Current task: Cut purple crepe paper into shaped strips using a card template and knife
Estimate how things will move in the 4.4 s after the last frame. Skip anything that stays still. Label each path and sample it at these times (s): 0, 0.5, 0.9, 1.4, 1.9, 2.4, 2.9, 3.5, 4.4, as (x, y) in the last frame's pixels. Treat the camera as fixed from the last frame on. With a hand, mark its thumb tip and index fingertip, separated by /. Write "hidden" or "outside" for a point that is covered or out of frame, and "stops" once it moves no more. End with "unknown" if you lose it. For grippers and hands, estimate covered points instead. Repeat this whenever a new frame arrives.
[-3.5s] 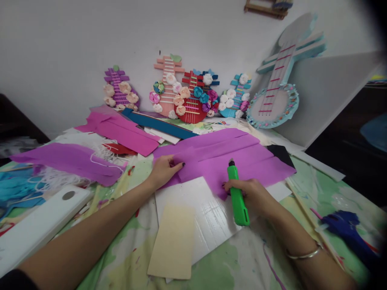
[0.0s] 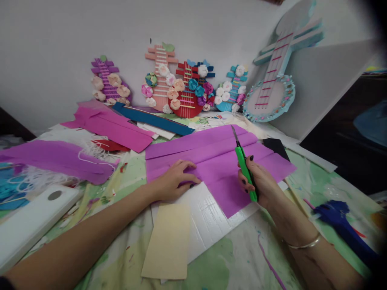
green utility knife: (245, 170) (244, 169) (245, 170) (240, 174) (207, 185) (207, 184) (240, 162) (237, 174) (224, 172)
left hand: (190, 183)/(201, 183) (189, 183)/(197, 186) (183, 182)/(196, 188) (183, 183)/(197, 185) (186, 185)/(197, 188) (174, 187)/(186, 195) (187, 181)/(195, 182) (185, 180)/(198, 177) (185, 176)/(199, 178)
right hand: (244, 155)/(242, 169) (242, 160)/(240, 165) (243, 157)/(242, 169) (225, 179)/(232, 178) (214, 199)/(203, 183) (215, 198)/(204, 186) (234, 176)/(230, 171) (243, 180)/(238, 174) (234, 171)/(224, 169)

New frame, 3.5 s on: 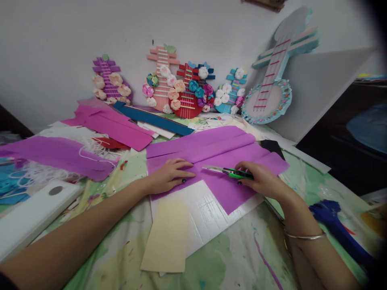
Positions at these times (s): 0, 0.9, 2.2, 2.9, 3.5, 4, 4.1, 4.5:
green utility knife: (235, 173) (223, 172) (225, 176) (223, 176) (223, 177) (219, 179) stops
right hand: (240, 179)/(235, 173) (232, 171)/(222, 168) (236, 175)/(223, 172) (234, 176)/(221, 172) (231, 176)/(219, 173) (229, 177)/(217, 175) stops

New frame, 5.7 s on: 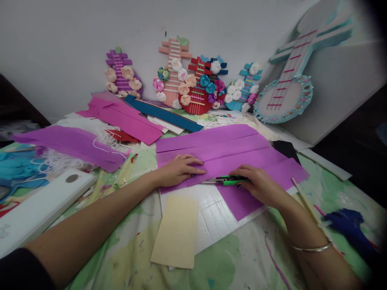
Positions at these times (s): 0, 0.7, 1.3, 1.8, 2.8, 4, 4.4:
green utility knife: (230, 180) (228, 182) (223, 181) (223, 181) (222, 183) (232, 180) (241, 166)
left hand: (195, 173)/(207, 173) (195, 173)/(207, 174) (197, 184)/(207, 174) (197, 178)/(207, 174) (193, 174)/(207, 174) (193, 174)/(206, 173) (194, 188)/(206, 171)
right hand: (242, 181)/(228, 176) (238, 182)/(225, 177) (233, 181)/(220, 177) (233, 182)/(220, 177) (233, 184)/(219, 179) (242, 183)/(230, 177) (246, 172)/(240, 164)

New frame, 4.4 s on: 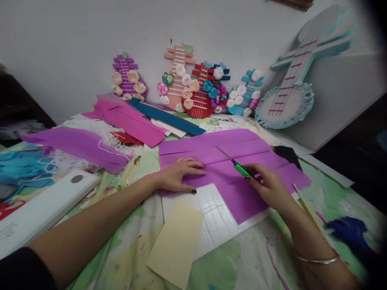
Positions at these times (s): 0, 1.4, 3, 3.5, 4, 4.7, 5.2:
green utility knife: (242, 171) (242, 171) (268, 176) (260, 177) (258, 180) (254, 190) (254, 190)
large purple crepe paper sheet: (229, 164) (234, 166) (234, 166) (229, 170) (216, 169) (206, 167) (206, 167)
pale yellow card template: (177, 243) (177, 243) (177, 243) (177, 243) (177, 243) (177, 243) (185, 216)
small purple crepe paper piece: hidden (198, 175) (182, 128) stops
left hand: (196, 191)/(207, 174) (193, 174)/(203, 174) (180, 113)/(178, 113) (172, 149)/(164, 143) (168, 144)/(163, 140) (185, 194)/(178, 184) (175, 249)/(191, 240)
right hand: (247, 176)/(242, 169) (247, 176)/(240, 169) (270, 160)/(263, 163) (259, 174)/(257, 158) (253, 178)/(254, 164) (243, 181)/(246, 175) (243, 181)/(245, 176)

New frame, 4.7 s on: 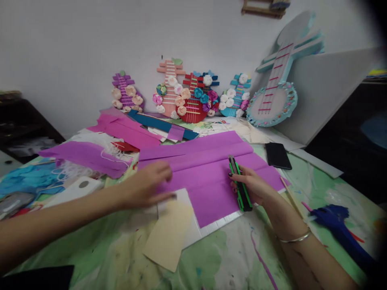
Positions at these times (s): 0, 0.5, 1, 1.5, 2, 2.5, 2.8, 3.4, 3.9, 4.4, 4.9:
green utility knife: (239, 184) (240, 185) (239, 187) (227, 194) (232, 191) (235, 195) (236, 194) (233, 197) stops
large purple crepe paper sheet: (206, 169) (206, 169) (206, 169) (206, 169) (206, 169) (196, 166) stops
pale yellow card template: (170, 234) (173, 210) (199, 190) (204, 194) (210, 196) (211, 198) (211, 197) (209, 198) stops
left hand: (173, 191)/(169, 183) (162, 234)/(176, 227) (212, 204)/(206, 210) (215, 223)/(212, 221) (191, 206)/(189, 212) (188, 193)/(191, 186) (194, 198)/(193, 183) (195, 205)/(194, 183) (194, 204)/(195, 187) stops
right hand: (229, 177)/(232, 172) (229, 177)/(232, 173) (225, 180)/(227, 177) (210, 197)/(213, 185) (217, 195)/(219, 188) (218, 196)/(220, 188) (219, 194)/(221, 189) (217, 197)/(221, 196) (217, 198)/(223, 199) stops

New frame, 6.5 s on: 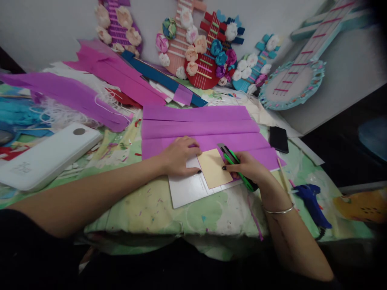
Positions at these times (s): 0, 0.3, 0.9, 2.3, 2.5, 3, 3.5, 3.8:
left hand: (199, 170)/(202, 155) (199, 170)/(202, 155) (199, 170)/(202, 155) (199, 170)/(202, 156) (203, 173)/(202, 156) (207, 175)/(203, 157) stops

